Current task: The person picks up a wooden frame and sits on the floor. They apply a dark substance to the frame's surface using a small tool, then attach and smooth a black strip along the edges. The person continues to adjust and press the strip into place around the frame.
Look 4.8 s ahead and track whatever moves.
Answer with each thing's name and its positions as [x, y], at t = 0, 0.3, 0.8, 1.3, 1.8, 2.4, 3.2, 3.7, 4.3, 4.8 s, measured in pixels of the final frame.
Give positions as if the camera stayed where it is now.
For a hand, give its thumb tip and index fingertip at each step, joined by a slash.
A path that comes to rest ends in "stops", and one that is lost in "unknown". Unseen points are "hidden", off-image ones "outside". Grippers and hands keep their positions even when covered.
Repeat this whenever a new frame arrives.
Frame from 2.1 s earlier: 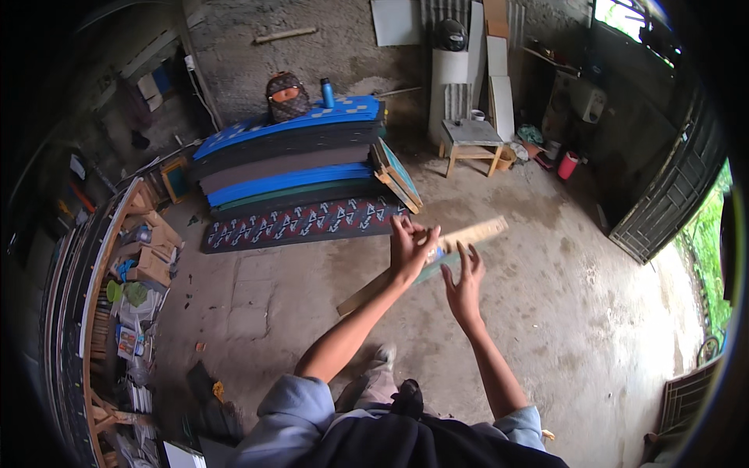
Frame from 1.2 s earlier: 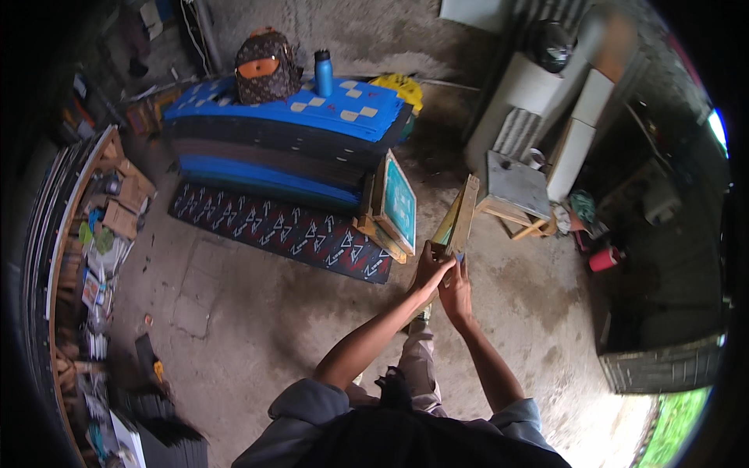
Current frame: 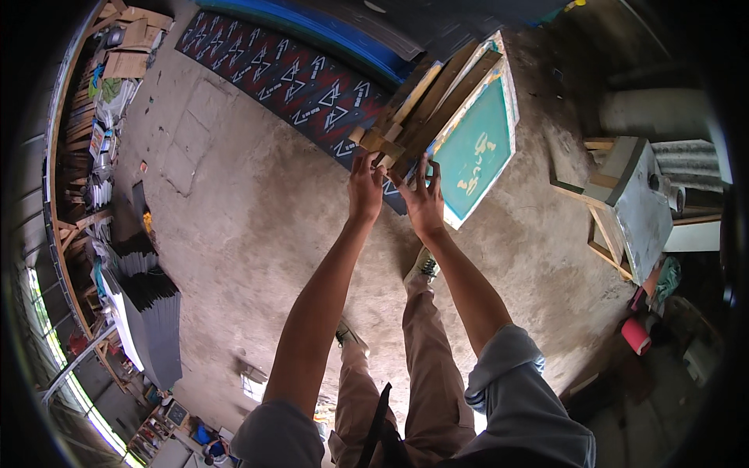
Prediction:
wooden frame with green screen: [466, 143] [462, 145] [469, 161] [469, 161] hidden hidden hidden hidden hidden hidden
left hand: [382, 166]/[379, 153] [381, 174]/[376, 154] [362, 231]/[333, 201] [304, 414]/[293, 410] [320, 424]/[318, 420] [270, 411]/[272, 408] [211, 403]/[212, 400] [200, 409]/[202, 408] [198, 413]/[199, 411] [198, 419]/[199, 418]
right hand: [411, 191]/[389, 172] [412, 197]/[399, 174] [412, 228]/[408, 199] [358, 329]/[363, 320] [277, 365]/[278, 360] [207, 327]/[210, 320] [173, 362]/[175, 361] [163, 360]/[164, 357] [169, 385]/[171, 384] [169, 388]/[171, 386]

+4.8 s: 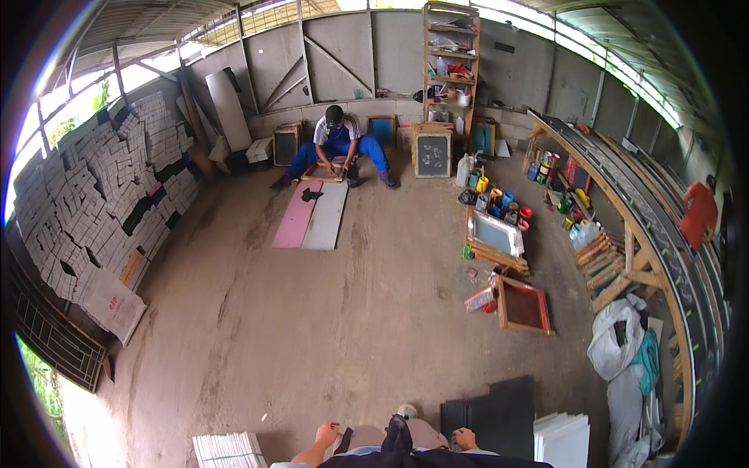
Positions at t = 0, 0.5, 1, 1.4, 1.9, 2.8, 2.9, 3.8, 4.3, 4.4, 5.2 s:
wooden frame with black screen: [432, 154] [432, 154] [432, 154] [432, 154] [432, 154] [435, 153] [435, 153] [429, 141] [384, 132] [372, 136] [351, 222]
left hand: [338, 424]/[339, 422] [370, 319]/[370, 319] [383, 243]/[383, 244] [392, 197]/[392, 198] [410, 158]/[410, 160] [429, 141]/[426, 136] [431, 143]/[426, 137] [425, 129]/[418, 124] [390, 120]/[383, 118] [385, 123]/[377, 121] [388, 184]/[375, 199]
right hand: [454, 430]/[452, 430] [464, 336]/[463, 338] [456, 265]/[456, 268] [462, 205]/[461, 209] [468, 174]/[469, 177] [443, 141]/[441, 137] [443, 141]/[441, 137] [435, 127]/[431, 123] [395, 114]/[387, 110] [385, 117]/[378, 114] [334, 185]/[324, 191]

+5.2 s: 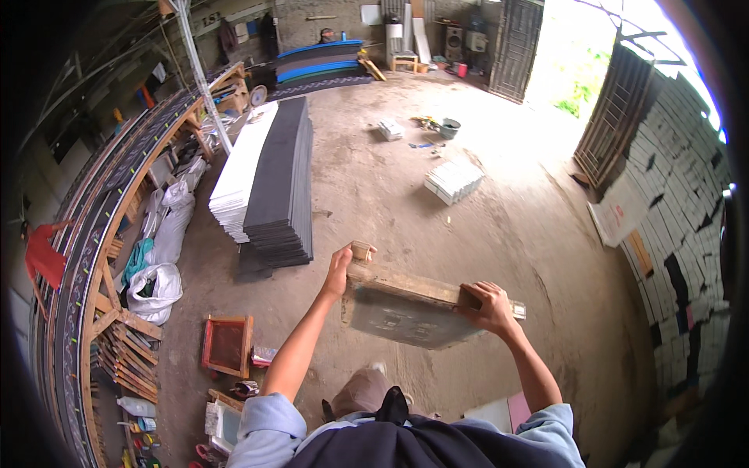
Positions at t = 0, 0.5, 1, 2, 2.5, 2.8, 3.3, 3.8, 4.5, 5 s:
wooden frame with black screen: [419, 310] [385, 179] [381, 122] [426, 84] [438, 87] [448, 83] [455, 93] [449, 102] [427, 156] [424, 183]
left hand: [351, 246]/[370, 251] [361, 132]/[370, 146] [375, 95]/[370, 99] [410, 74]/[406, 71] [429, 68]/[431, 76] [443, 68]/[443, 76] [465, 71]/[468, 80] [459, 84]/[465, 90] [444, 133]/[444, 137] [437, 159]/[444, 162]
right hand: [457, 310]/[463, 287] [412, 155]/[414, 139] [378, 92]/[382, 97] [438, 59]/[439, 62] [460, 65]/[459, 70] [465, 61]/[466, 66] [450, 84]/[457, 91] [437, 86]/[437, 99] [404, 143]/[398, 152] [398, 172]/[394, 178]

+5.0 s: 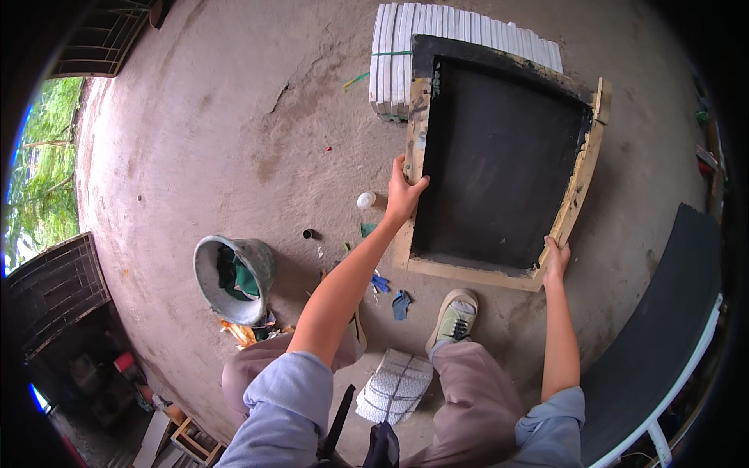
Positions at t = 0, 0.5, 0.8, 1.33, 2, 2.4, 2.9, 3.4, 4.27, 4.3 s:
wooden frame with black screen: [501, 164] [489, 152] [492, 149] [485, 174] [485, 174] [485, 174] [486, 175] [484, 172] [490, 180] [487, 180]
small blue-grey cloth scrap: [401, 304] [401, 304] [401, 304] [401, 304] [401, 272] [458, 270] [536, 222] [568, 159] [490, 106] [461, 110]
left hand: [428, 177]/[407, 155] [422, 167]/[391, 141] [390, 200]/[382, 159] [344, 265]/[346, 251] [348, 256]/[339, 251] [328, 252]/[323, 230] [416, 197]/[399, 165] [411, 163]/[385, 141] [407, 174]/[391, 154] [404, 175]/[389, 155]
right hand: [546, 236]/[553, 232] [537, 217]/[549, 210] [553, 171]/[573, 156] [408, 280]/[407, 259] [416, 256]/[410, 244] [481, 237]/[485, 226] [537, 211]/[537, 195] [571, 156]/[575, 145] [483, 123]/[507, 106] [472, 130]/[490, 110]

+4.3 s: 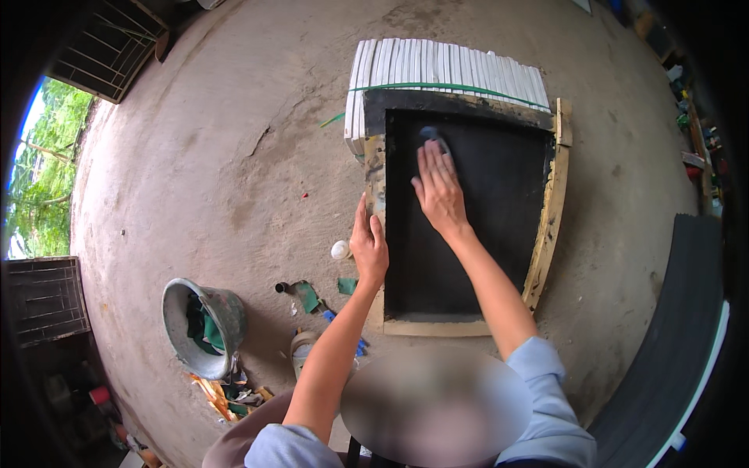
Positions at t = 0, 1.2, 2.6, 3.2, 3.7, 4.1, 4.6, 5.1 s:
small blue-grey cloth scrap: [432, 138] [498, 146] [466, 147] [414, 146] [413, 237] [416, 290] [533, 202] [434, 252]
right hand: [447, 163]/[464, 139] [501, 140]/[506, 139] [451, 197]/[463, 170] [417, 181]/[416, 146] [433, 259]/[417, 242] [449, 290]/[432, 279] [469, 253]/[478, 225] [431, 293]/[437, 260]

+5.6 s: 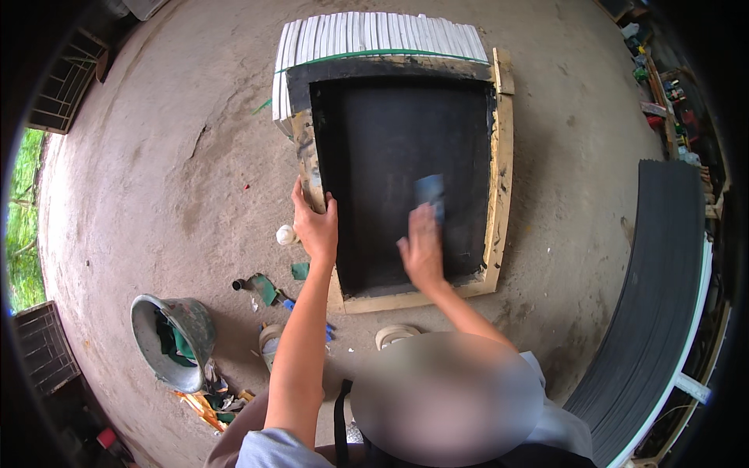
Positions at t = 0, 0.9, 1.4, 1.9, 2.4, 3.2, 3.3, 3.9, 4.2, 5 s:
wooden frame with black screen: [404, 183] [408, 181] [400, 189] [402, 197] [398, 196] [404, 197] [403, 195] [416, 194] [408, 194] [408, 194]
small blue-grey cloth scrap: [429, 193] [445, 121] [479, 213] [472, 249] [378, 264] [454, 234] [393, 253] [388, 241] [284, 225] [255, 288]
left hand: [328, 195]/[297, 178] [329, 194]/[299, 176] [330, 201]/[299, 181] [346, 282]/[319, 256] [344, 284]/[317, 258] [345, 282]/[318, 258] [344, 282]/[316, 257] [344, 282]/[324, 254] [268, 300]/[255, 269] [335, 299]/[332, 288]
right hand: [404, 231]/[421, 202] [424, 159]/[437, 129] [460, 255]/[471, 230] [463, 277]/[466, 262] [393, 293]/[384, 285] [422, 272]/[436, 252] [389, 290]/[391, 268] [389, 274]/[385, 272] [289, 263]/[282, 254] [369, 285]/[369, 276]

